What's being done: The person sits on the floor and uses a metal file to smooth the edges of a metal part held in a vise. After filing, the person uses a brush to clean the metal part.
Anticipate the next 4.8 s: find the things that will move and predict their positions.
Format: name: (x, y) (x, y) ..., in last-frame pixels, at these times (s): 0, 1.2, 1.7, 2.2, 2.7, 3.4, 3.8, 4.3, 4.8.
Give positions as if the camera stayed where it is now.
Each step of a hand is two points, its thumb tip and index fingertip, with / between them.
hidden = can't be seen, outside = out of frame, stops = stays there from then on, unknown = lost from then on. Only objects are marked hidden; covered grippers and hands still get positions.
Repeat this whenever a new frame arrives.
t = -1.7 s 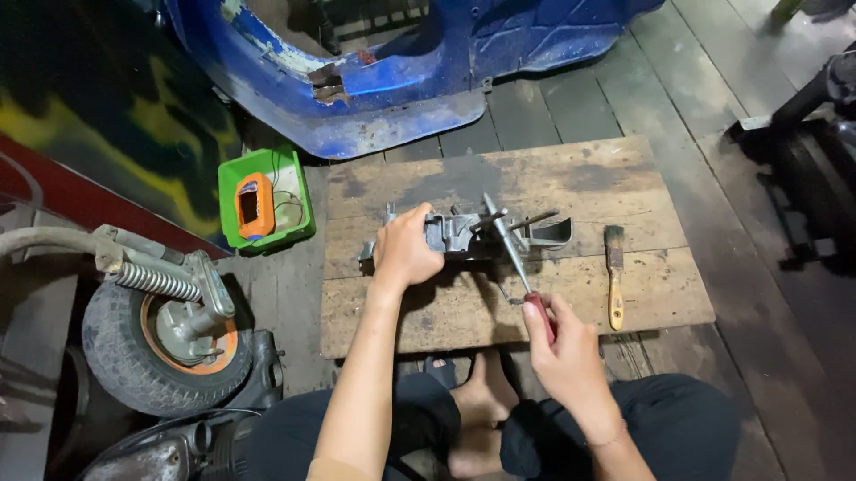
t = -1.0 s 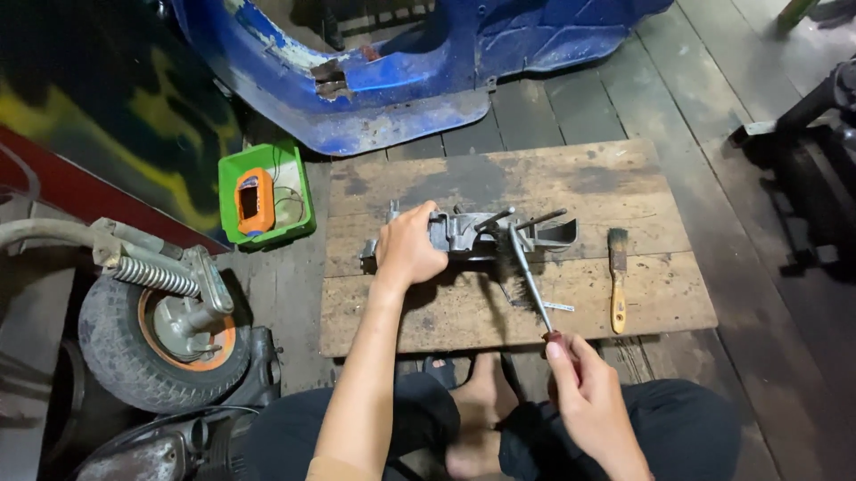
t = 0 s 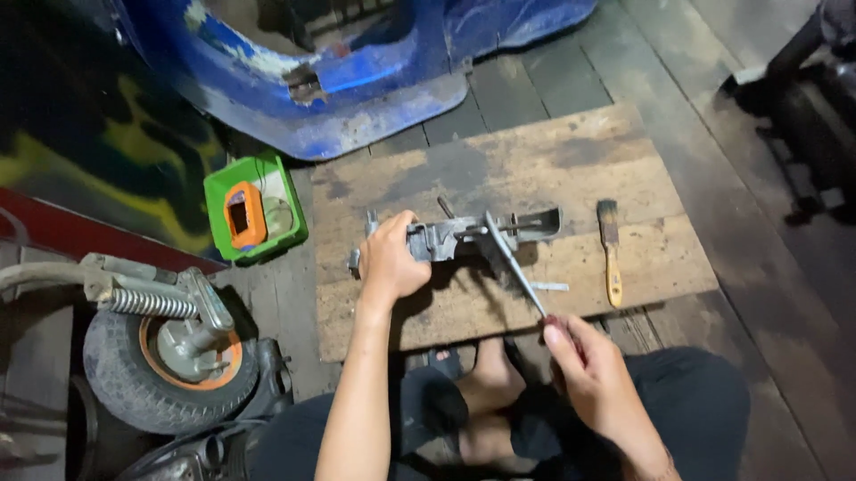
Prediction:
red-handled wire brush: (527, 286) (493, 275) (499, 277) (514, 297) (520, 311) (501, 274) (494, 269) (505, 272) (516, 283)
grey metal engine casing: (457, 238) (458, 257) (461, 259) (460, 263) (460, 262) (460, 260) stops
left hand: (416, 264)/(418, 232) (422, 291)/(423, 257) (422, 295)/(423, 262) (423, 299)/(426, 265) (423, 303)/(425, 270) (423, 297)/(425, 266) (423, 291)/(424, 258) stops
right hand: (545, 336)/(540, 336) (508, 319)/(498, 321) (516, 322)/(504, 307) (533, 346)/(520, 351) (541, 360)/(548, 388) (513, 323)/(519, 349) (507, 315)/(503, 332) (522, 321)/(511, 324) (536, 336)/(528, 347)

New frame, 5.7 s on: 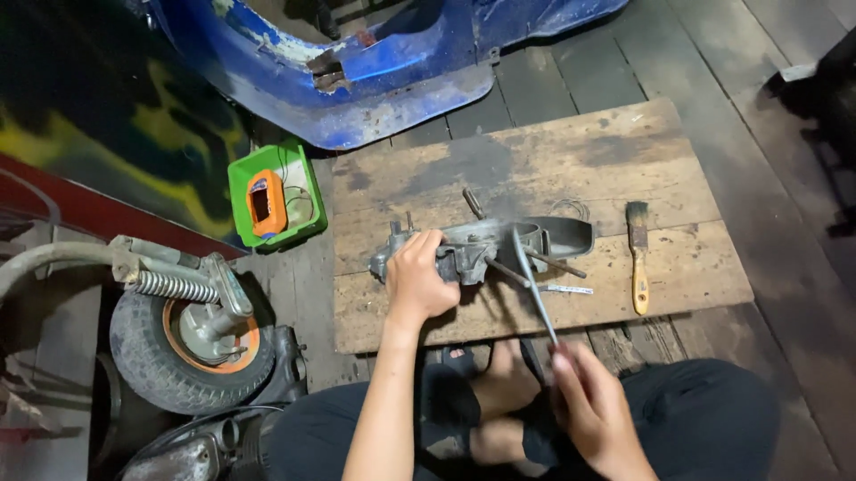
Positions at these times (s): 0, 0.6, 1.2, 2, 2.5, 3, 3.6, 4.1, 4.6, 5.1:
red-handled wire brush: (540, 307) (502, 288) (516, 310) (507, 300) (510, 310) (515, 309) (510, 303) (509, 306) (500, 311) (487, 292)
left hand: (442, 283)/(441, 252) (440, 280)/(439, 248) (438, 278)/(440, 248) (440, 274)/(445, 239) (440, 274)/(443, 240) (446, 272)/(445, 241) (442, 274)/(446, 242) (445, 271)/(447, 244) (440, 275)/(444, 242) (447, 270)/(446, 231)
right hand: (558, 360)/(547, 372) (524, 334)/(534, 358) (538, 356)/(533, 364) (529, 351)/(520, 355) (534, 362)/(534, 381) (540, 361)/(546, 385) (530, 351)/(534, 372) (529, 356)/(526, 369) (521, 359)/(527, 378) (506, 339)/(499, 345)

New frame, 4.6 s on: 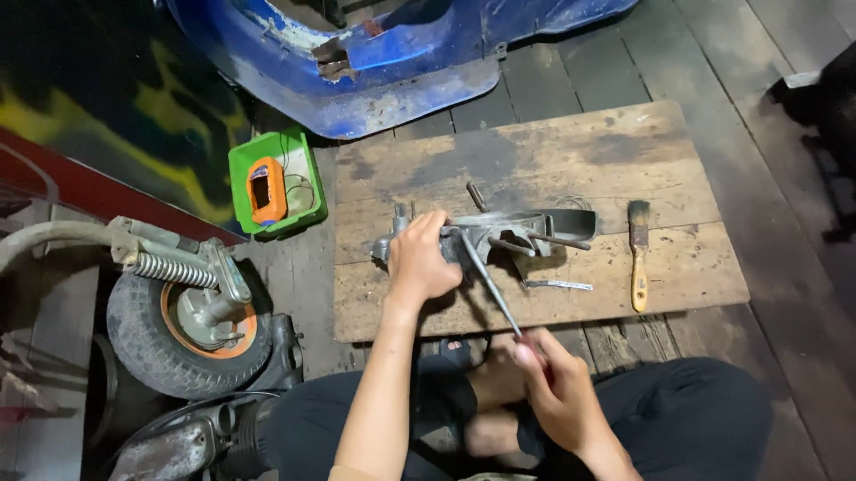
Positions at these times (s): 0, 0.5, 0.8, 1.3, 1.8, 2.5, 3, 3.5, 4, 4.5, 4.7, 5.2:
red-handled wire brush: (500, 303) (489, 284) (509, 299) (514, 292) (506, 293) (491, 260) (502, 268) (500, 279) (493, 286) (507, 289) (502, 274) (497, 269)
right hand: (521, 351)/(526, 369) (506, 330)/(499, 337) (531, 347)/(523, 357) (533, 336)/(530, 358) (525, 334)/(515, 347) (509, 307)/(498, 315) (521, 318)/(523, 339) (520, 325)/(525, 347) (514, 334)/(512, 353) (527, 338)/(522, 351) (517, 320)/(514, 334) (514, 314)/(502, 322)

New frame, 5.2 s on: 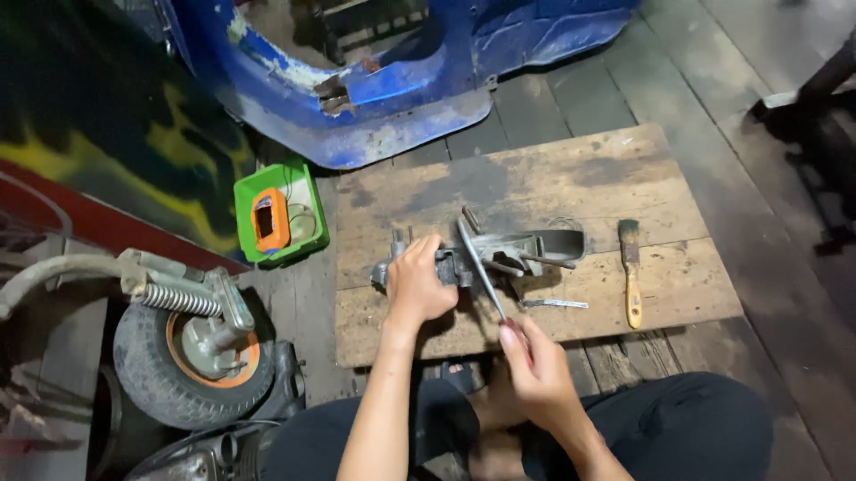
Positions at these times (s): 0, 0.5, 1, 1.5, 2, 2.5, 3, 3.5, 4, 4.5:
right hand: (506, 332)/(496, 340) (507, 343)/(502, 359) (507, 343)/(512, 367) (509, 333)/(502, 344) (512, 338)/(500, 335) (509, 332)/(497, 330) (506, 332)/(495, 334) (511, 335)/(510, 354) (507, 331)/(496, 327) (509, 325)/(508, 341)

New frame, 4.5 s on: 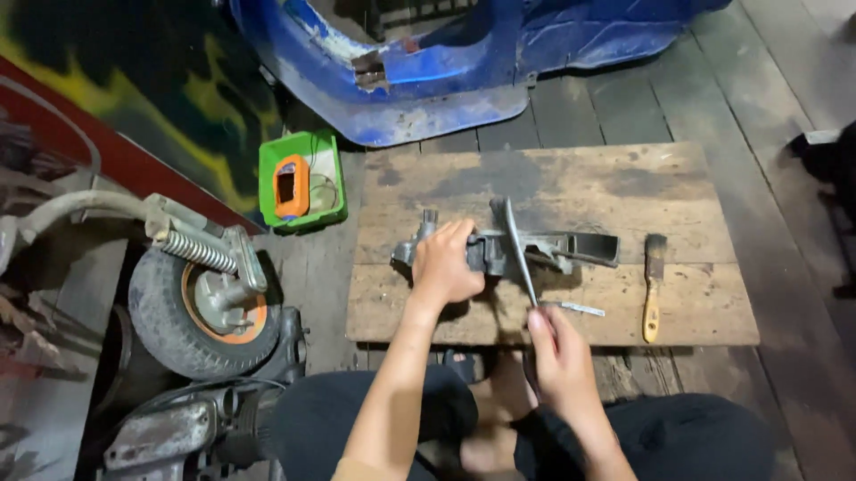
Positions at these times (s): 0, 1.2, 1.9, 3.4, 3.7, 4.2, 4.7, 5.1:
red-handled wire brush: (526, 277) (513, 279) (530, 304) (530, 300) (516, 269) (572, 344) (609, 341) (559, 275)
left hand: (470, 274)/(470, 246) (467, 271)/(470, 240) (466, 270)/(466, 243) (467, 268)/(472, 230) (467, 265)/(475, 228) (465, 267)/(470, 233) (463, 260)/(472, 217) (466, 260)/(470, 226)
right hand: (534, 318)/(529, 334) (525, 326)/(512, 312) (543, 349)/(534, 364) (548, 347)/(536, 356) (529, 311)/(514, 297) (599, 390)/(582, 389) (629, 384)/(610, 403) (570, 317)/(556, 320)

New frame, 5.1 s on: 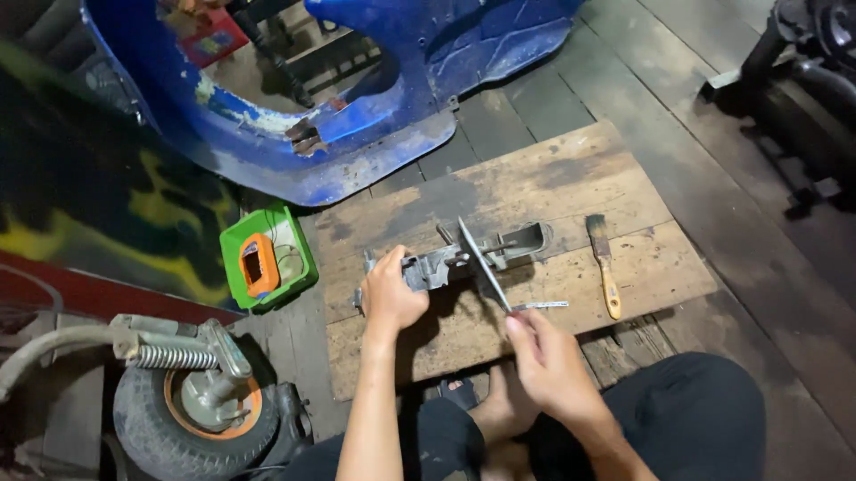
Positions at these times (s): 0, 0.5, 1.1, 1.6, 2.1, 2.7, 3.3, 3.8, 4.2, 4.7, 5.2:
red-handled wire brush: (494, 285) (491, 270) (490, 289) (499, 299) (501, 292) (538, 304) (512, 284) (500, 281) (488, 249) (484, 248) (491, 256)
left hand: (415, 293)/(411, 260) (415, 295)/(413, 265) (415, 295)/(413, 268) (415, 295)/(414, 270) (418, 296)/(414, 268) (410, 293)/(415, 266) (413, 289)/(416, 263) (407, 293)/(406, 247) (411, 282)/(408, 250) (403, 286)/(402, 256) (408, 276)/(402, 254)
right hand: (511, 322)/(505, 328) (497, 307)/(497, 327) (506, 325)/(498, 336) (513, 342)/(527, 371) (502, 330)/(502, 348) (556, 338)/(562, 364) (527, 314)/(533, 321) (522, 308)/(536, 317) (514, 275)/(522, 286) (506, 275)/(516, 281) (520, 282)/(524, 295)

